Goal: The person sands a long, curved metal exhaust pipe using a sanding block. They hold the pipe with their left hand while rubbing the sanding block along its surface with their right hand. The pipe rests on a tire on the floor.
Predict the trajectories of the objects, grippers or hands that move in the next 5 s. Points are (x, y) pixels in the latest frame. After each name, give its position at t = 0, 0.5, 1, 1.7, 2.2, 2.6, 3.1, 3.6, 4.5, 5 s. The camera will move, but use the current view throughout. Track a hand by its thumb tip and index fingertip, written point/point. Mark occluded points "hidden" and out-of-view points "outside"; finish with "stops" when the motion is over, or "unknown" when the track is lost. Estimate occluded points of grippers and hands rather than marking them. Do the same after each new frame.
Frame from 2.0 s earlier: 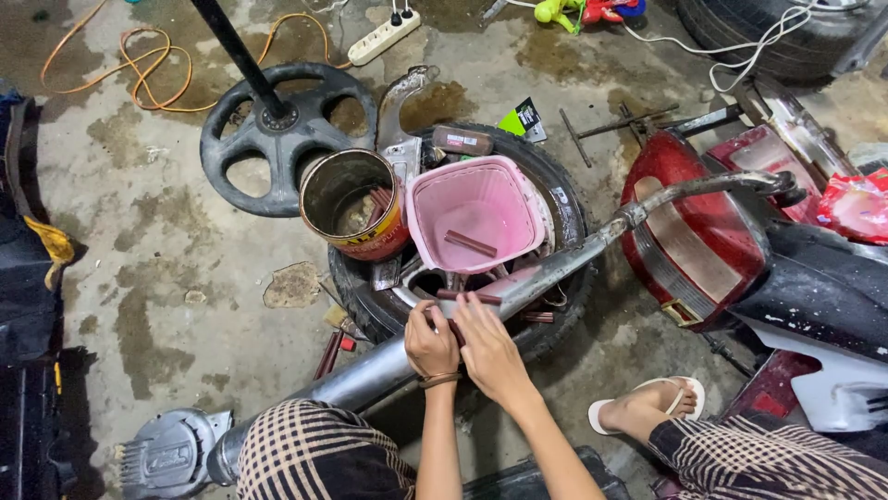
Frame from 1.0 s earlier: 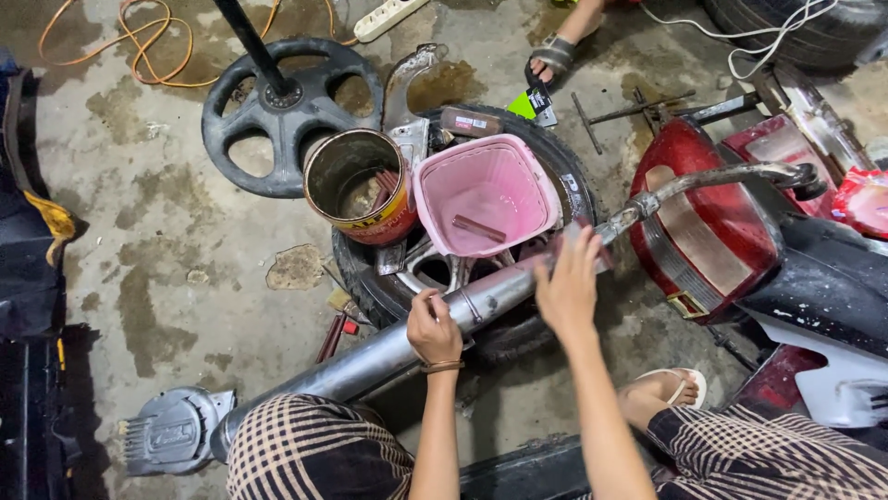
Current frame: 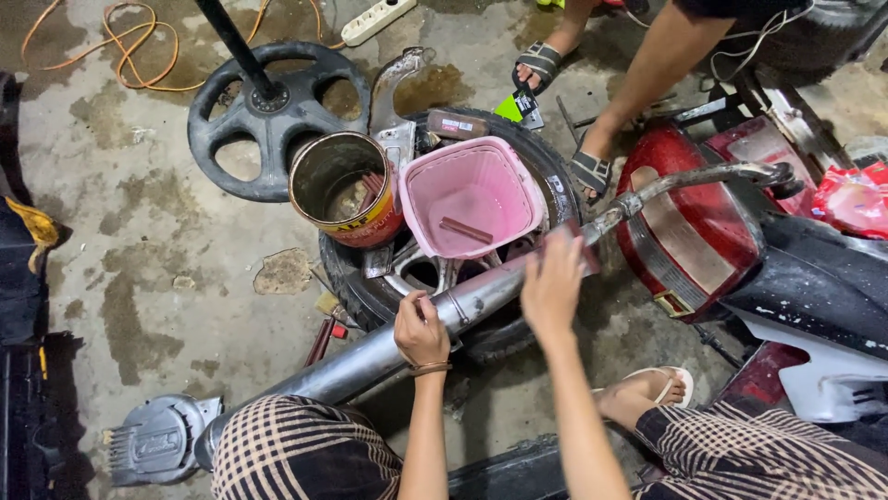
reddish-brown sandpaper pad: (566, 253) (546, 262) (480, 297) (562, 251) (559, 258) (524, 273) (480, 291) (580, 251) (579, 242) (526, 271)
right hand: (530, 252)/(549, 233) (526, 272)/(522, 252) (459, 318)/(453, 295) (532, 265)/(531, 246) (534, 265)/(530, 248) (503, 284)/(502, 262) (464, 309)/(464, 288) (548, 252)/(571, 229) (556, 242)/(562, 225) (506, 276)/(508, 255)

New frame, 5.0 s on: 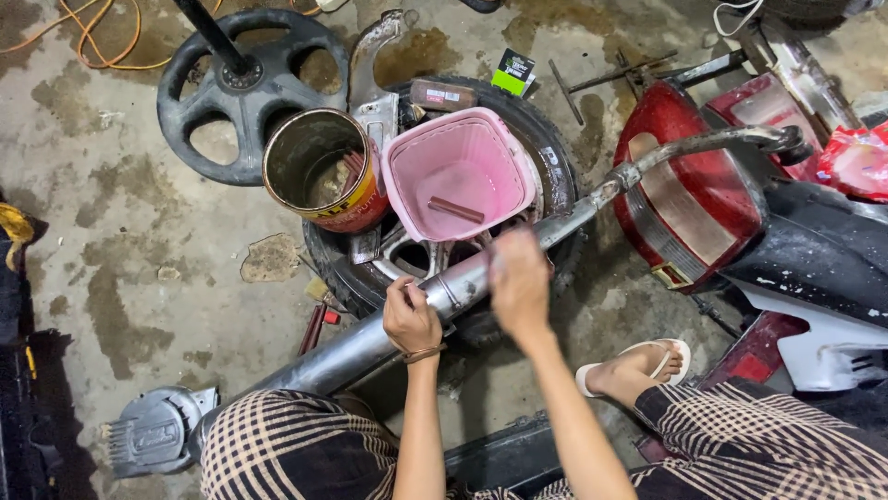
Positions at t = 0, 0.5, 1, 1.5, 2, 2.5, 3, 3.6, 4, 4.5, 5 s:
reddish-brown sandpaper pad: (519, 253) (536, 237) (554, 231) (488, 270) (585, 211) (472, 275) (571, 214) (518, 249) (522, 245) (537, 241) (487, 265)
left hand: (408, 284)/(411, 281) (408, 284)/(412, 281) (405, 283)/(410, 281) (406, 283)/(411, 279) (405, 282)/(410, 278) (406, 279)/(410, 275) (406, 280)/(408, 275) (403, 287)/(384, 282) (406, 287)/(388, 282) (403, 289)/(388, 282) (404, 283)/(414, 286)
right hand: (498, 259)/(499, 237) (514, 242)/(520, 219) (528, 238)/(533, 219) (467, 284)/(468, 256) (562, 213)/(573, 188) (447, 299)/(448, 266) (542, 218)/(550, 199) (501, 252)/(498, 243) (501, 245)/(507, 236) (518, 245)/(520, 228) (466, 275)/(465, 258)

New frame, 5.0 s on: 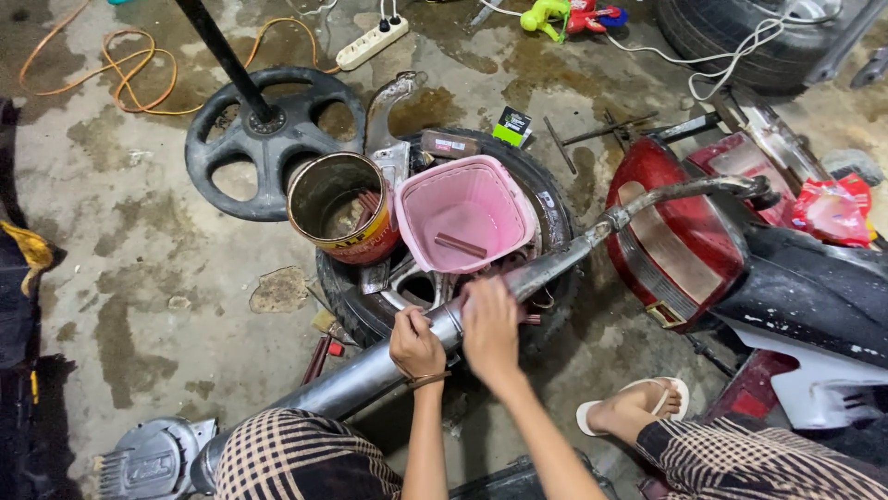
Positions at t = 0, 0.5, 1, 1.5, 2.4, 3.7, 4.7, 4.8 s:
reddish-brown sandpaper pad: (488, 294) (559, 258) (464, 313) (576, 247) (573, 246) (483, 295) (483, 307) (481, 306)
left hand: (411, 309)/(420, 312) (408, 307)/(420, 312) (408, 309)/(417, 308) (410, 305)/(420, 312) (410, 306)/(420, 313) (420, 304)/(421, 312) (444, 304)/(424, 310) (444, 303)/(423, 310)
right hand: (469, 303)/(467, 288) (539, 264)/(543, 244) (443, 339)/(440, 309) (558, 251)/(562, 232) (551, 251)/(559, 231) (461, 315)/(464, 287) (456, 313)/(459, 292) (457, 312)/(457, 294)

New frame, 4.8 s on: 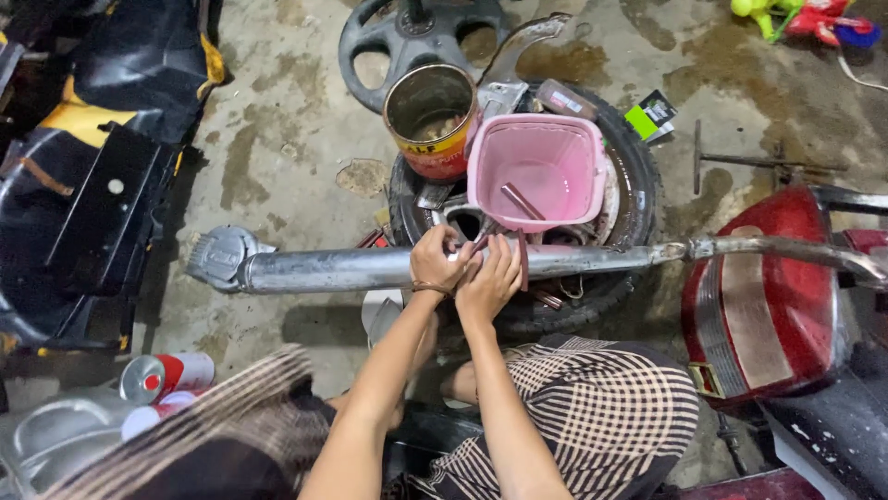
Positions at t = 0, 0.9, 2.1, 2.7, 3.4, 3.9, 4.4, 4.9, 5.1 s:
reddish-brown sandpaper pad: (505, 258) (516, 253) (500, 250) (501, 254) (520, 257) (518, 253) (538, 249) (534, 253) (515, 254)
left hand: (474, 240)/(455, 238) (489, 280)/(479, 253) (464, 242)/(458, 243) stops
right hand: (481, 253)/(490, 237) (488, 260)/(494, 241) (470, 266)/(477, 237) (472, 278)/(479, 243) (492, 276)/(504, 249) (492, 269)/(506, 248) (511, 267)/(522, 242) (524, 277)/(535, 254) (504, 260)/(501, 270)

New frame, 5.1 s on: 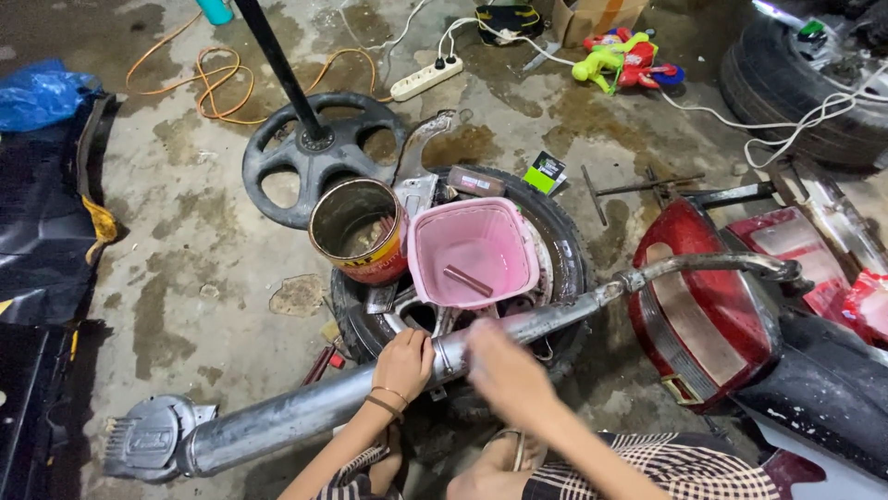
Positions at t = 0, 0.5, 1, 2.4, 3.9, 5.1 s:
reddish-brown sandpaper pad: (486, 340) (512, 322) (570, 306) (560, 312) (480, 340) (524, 326)
right hand: (477, 350)/(477, 360) (498, 345)/(497, 320) (541, 316)/(556, 293) (536, 321)/(546, 297) (457, 376)/(460, 334) (505, 341)/(508, 315)

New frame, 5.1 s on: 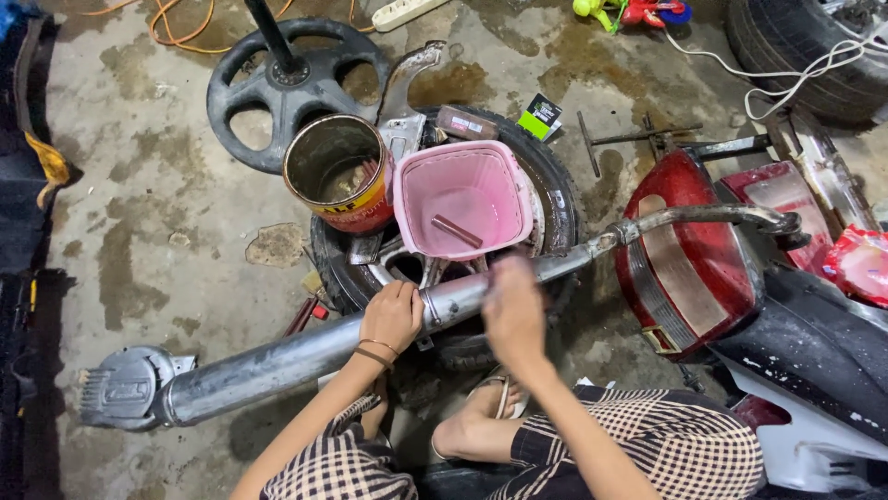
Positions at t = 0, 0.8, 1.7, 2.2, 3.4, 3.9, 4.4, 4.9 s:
reddish-brown sandpaper pad: (512, 278) (459, 297) (509, 278) (467, 298) (553, 266) (530, 272) (459, 292) (517, 273)
right hand: (492, 293)/(496, 267) (433, 328)/(434, 292) (490, 297)/(495, 270) (444, 328)/(445, 291) (530, 272)/(544, 247) (508, 281)/(517, 258) (435, 323)/(435, 287) (496, 289)/(503, 267)

